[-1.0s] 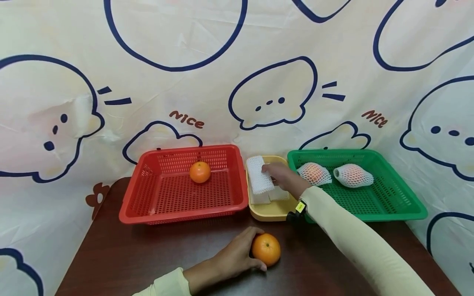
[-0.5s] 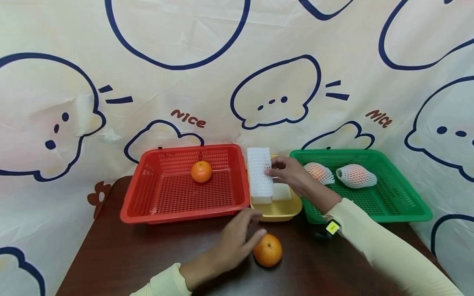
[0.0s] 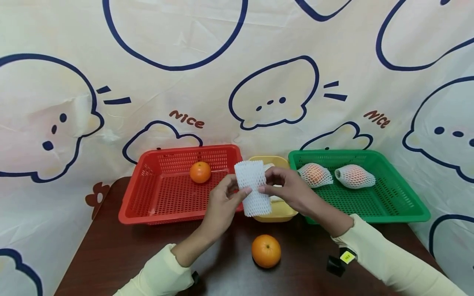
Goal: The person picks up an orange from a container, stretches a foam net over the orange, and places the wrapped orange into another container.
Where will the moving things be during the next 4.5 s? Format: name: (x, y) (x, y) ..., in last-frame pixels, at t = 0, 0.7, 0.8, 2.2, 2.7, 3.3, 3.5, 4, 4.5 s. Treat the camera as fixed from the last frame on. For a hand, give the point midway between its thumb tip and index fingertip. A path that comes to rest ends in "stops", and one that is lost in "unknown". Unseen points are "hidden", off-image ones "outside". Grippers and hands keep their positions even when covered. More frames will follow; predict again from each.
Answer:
white foam net: (253, 188) (252, 193) (252, 193) (256, 198) (254, 193) (253, 183) (255, 181) (255, 184) (253, 193)
left hand: (244, 182) (246, 187) (245, 186) (248, 193) (246, 187) (244, 190) (245, 192) (239, 191) (231, 181)
right hand: (256, 186) (252, 191) (252, 191) (255, 203) (253, 199) (252, 189) (253, 188) (258, 177) (260, 179)

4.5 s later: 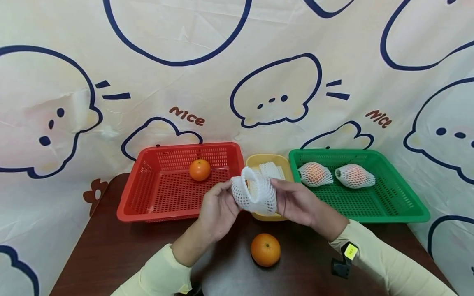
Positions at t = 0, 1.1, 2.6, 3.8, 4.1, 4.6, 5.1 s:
orange: (265, 250) (265, 250) (267, 251) (266, 241) (265, 239) (257, 226) (262, 221)
white foam net: (254, 192) (264, 231) (268, 253) (266, 243) (265, 242) (258, 229) (261, 225)
left hand: (232, 179) (246, 216) (247, 237) (246, 228) (247, 226) (242, 218) (244, 217)
right hand: (261, 178) (267, 217) (272, 236) (271, 222) (268, 221) (268, 225) (257, 218)

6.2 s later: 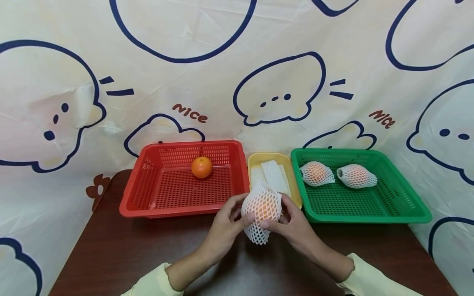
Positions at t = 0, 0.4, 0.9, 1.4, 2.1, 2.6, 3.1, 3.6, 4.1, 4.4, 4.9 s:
orange: (261, 210) (264, 208) (310, 181) (323, 193) (320, 198) (319, 198) (321, 198) (322, 199) stops
white foam net: (261, 213) (263, 211) (309, 180) (322, 193) (319, 198) (318, 198) (320, 198) (323, 200) (327, 198) stops
left hand: (250, 202) (252, 202) (284, 211) (324, 218) (318, 218) (318, 218) (321, 217) (289, 215) (180, 201) (151, 206) (147, 207)
right hand: (259, 204) (262, 204) (302, 182) (318, 192) (311, 199) (312, 197) (313, 197) (309, 189) (243, 166) (208, 160) (194, 164)

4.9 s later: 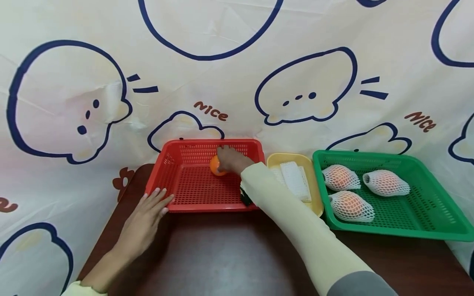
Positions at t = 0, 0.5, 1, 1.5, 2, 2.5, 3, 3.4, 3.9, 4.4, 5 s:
orange: (219, 165) (219, 165) (220, 164) (220, 157) (229, 159) (249, 177) (267, 191) (279, 206) (285, 230) (284, 246) (282, 249)
left hand: (167, 202) (167, 202) (167, 202) (174, 193) (208, 167) (241, 175) (261, 188) (274, 203) (282, 228) (281, 245) (278, 247)
right hand: (213, 161) (213, 162) (213, 162) (213, 156) (222, 157) (243, 174) (261, 188) (273, 203) (279, 229) (276, 246) (276, 248)

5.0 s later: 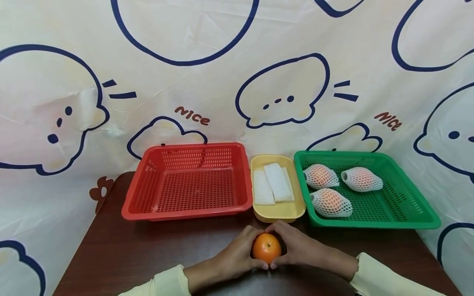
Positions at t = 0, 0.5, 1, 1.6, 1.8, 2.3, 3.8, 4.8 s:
white foam net: (278, 182) (278, 182) (278, 182) (271, 184) (270, 185) (269, 181) (264, 204) (249, 200)
left hand: (263, 249) (262, 247) (261, 248) (261, 248) (261, 248) (262, 249) (256, 181) (250, 181)
right hand: (261, 249) (259, 215) (268, 180) (270, 171) (272, 173) (272, 171) (260, 182) (252, 180)

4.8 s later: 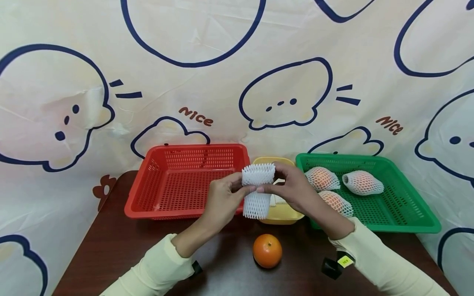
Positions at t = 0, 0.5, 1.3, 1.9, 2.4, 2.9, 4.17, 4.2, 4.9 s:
white foam net: (258, 191) (258, 189) (261, 197) (259, 198) (254, 182) (252, 186) (261, 193) (261, 195) (268, 246)
left hand: (252, 182) (251, 181) (254, 192) (252, 190) (247, 188) (252, 197) (237, 174) (236, 175) (247, 236)
right hand: (254, 180) (258, 182) (258, 203) (257, 201) (253, 187) (256, 183) (269, 182) (268, 185) (272, 226)

